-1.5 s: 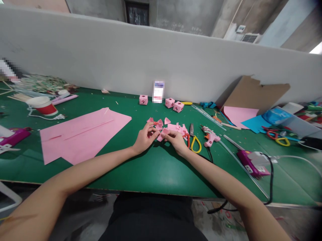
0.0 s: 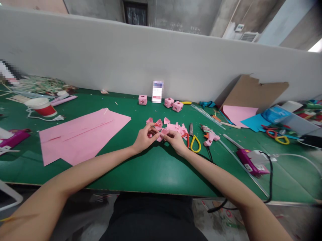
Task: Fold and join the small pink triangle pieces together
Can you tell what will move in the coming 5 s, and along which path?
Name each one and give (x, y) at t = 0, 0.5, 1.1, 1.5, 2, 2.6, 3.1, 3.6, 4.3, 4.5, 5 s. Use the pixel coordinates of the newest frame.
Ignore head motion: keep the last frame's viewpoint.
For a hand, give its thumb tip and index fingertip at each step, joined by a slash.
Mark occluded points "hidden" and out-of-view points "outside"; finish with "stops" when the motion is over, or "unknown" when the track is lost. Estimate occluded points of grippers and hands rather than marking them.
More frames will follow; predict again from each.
small folded pink paper piece: (162, 135) (162, 135) (162, 135) (161, 135) (161, 136) (159, 139) (158, 139) stops

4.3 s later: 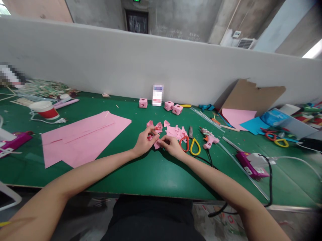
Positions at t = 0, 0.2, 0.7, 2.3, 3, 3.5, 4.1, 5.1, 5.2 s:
small folded pink paper piece: (156, 144) (156, 144) (156, 142) hidden (158, 134) (159, 134) (158, 138) stops
right hand: (157, 141)/(160, 145) (157, 141)/(160, 145) (158, 140)/(159, 144) (157, 156)/(152, 139) (159, 141)/(159, 133) (160, 142)/(161, 131) (165, 134)/(163, 138) (160, 139)/(160, 139) (161, 138)/(161, 138)

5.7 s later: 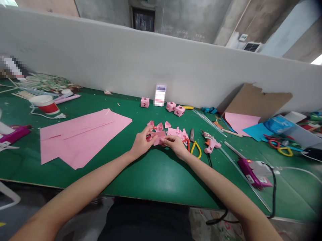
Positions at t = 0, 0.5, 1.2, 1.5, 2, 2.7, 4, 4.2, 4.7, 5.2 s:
right hand: (161, 141)/(160, 141) (161, 141)/(162, 142) (160, 142)/(162, 142) (161, 140)/(162, 140) (162, 140)/(163, 141) (163, 138)/(164, 142) (158, 144)/(159, 147) (158, 144)/(159, 147) (166, 134)/(162, 137) (166, 135)/(164, 138)

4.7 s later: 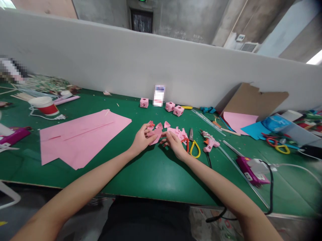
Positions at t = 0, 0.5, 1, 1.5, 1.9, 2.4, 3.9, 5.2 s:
right hand: (166, 134)/(161, 136) (166, 134)/(163, 137) (160, 141)/(160, 140) (159, 141)/(161, 141) (160, 141)/(162, 141) (160, 142)/(162, 142) (161, 139)/(161, 140) (162, 138)/(161, 140)

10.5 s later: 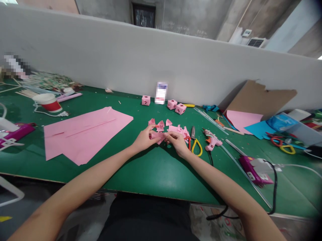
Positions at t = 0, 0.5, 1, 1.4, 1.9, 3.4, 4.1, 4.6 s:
left hand: (160, 139)/(159, 128) (157, 133)/(155, 125) (157, 133)/(155, 125) (158, 135)/(157, 127) (161, 138)/(160, 130) stops

